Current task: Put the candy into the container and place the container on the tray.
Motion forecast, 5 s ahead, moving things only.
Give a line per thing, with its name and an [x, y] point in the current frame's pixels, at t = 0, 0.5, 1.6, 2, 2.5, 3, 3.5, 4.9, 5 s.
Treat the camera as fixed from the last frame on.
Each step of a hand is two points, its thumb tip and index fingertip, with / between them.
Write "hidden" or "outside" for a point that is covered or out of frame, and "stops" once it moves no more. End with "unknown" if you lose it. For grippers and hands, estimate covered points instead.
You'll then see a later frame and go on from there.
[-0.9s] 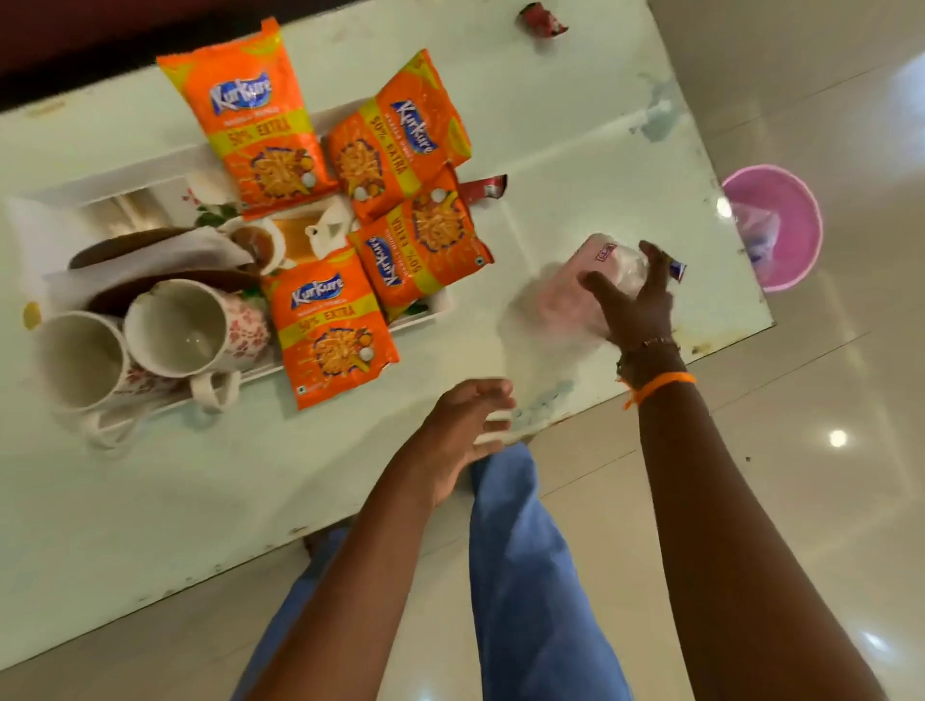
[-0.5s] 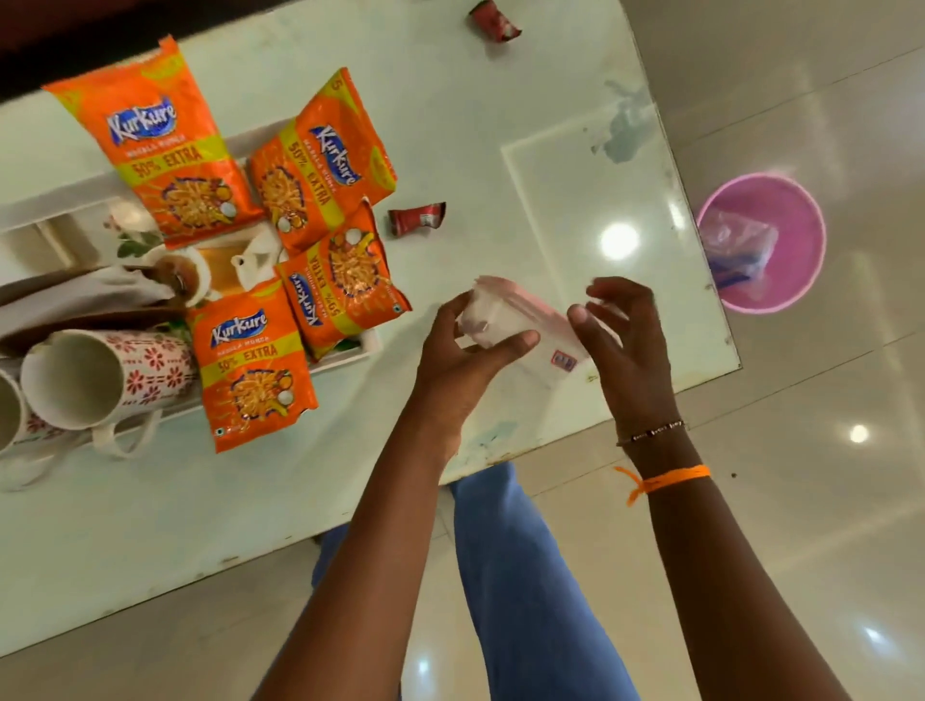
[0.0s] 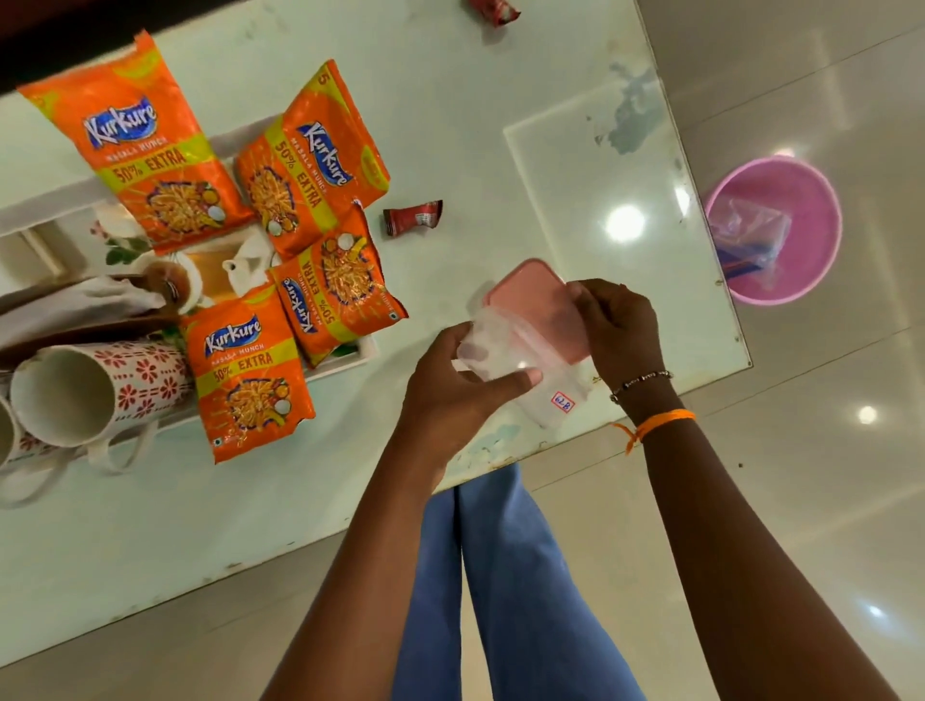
clear plastic container: [520, 361] [493, 353] [504, 305] [514, 271] [508, 284] [489, 321] [411, 344] [487, 280] [495, 277]
pink container lid: [541, 308] [540, 314] [540, 314] [540, 314] [540, 314] [529, 326] [545, 268] [483, 267] [493, 267]
red wrapped candy: [613, 304] [611, 293] [507, 312] [512, 259] [510, 267] [486, 332] [406, 361] hidden hidden
red wrapped candy: [412, 218] [412, 218] [497, 277] [528, 242] [528, 254] [498, 323] [421, 351] hidden hidden
red wrapped candy: [494, 10] [494, 10] [494, 10] outside [517, 196] [493, 307] [416, 341] hidden hidden
left hand: [538, 372]/[489, 327] [511, 401]/[462, 319] [542, 325]/[458, 268] [550, 294]/[462, 240] [551, 307]/[462, 249] [523, 366]/[445, 291] [428, 406]/[351, 313] [478, 301]/[430, 254] [482, 294]/[437, 250]
right hand: [576, 288]/[560, 302] [610, 299]/[598, 275] [512, 276]/[499, 249] [475, 72]/outside [504, 208]/[508, 182] [531, 323]/[536, 265] [560, 253]/[578, 247] [552, 257]/[493, 311] [555, 272]/[501, 307]

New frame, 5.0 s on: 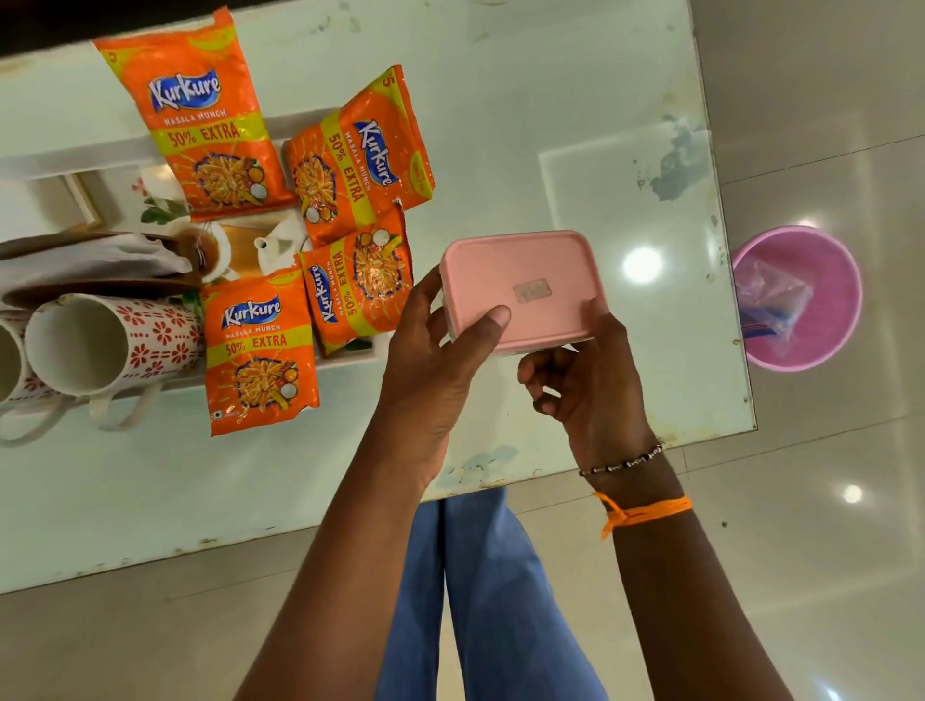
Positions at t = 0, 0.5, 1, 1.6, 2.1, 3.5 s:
clear plastic container: [522, 301] [512, 329] [334, 357] [7, 206] [84, 183] [80, 201]
pink container lid: [523, 290] [514, 346] [307, 378] outside [55, 148] [67, 188]
left hand: [511, 317]/[471, 265] [506, 283]/[494, 276] [201, 325]/[266, 299] outside outside [6, 230]/outside
right hand: [584, 306]/[524, 331] [567, 267]/[512, 292] [323, 285]/[329, 298] [22, 222]/[19, 179] [39, 96]/[101, 75] [132, 195]/[123, 163]

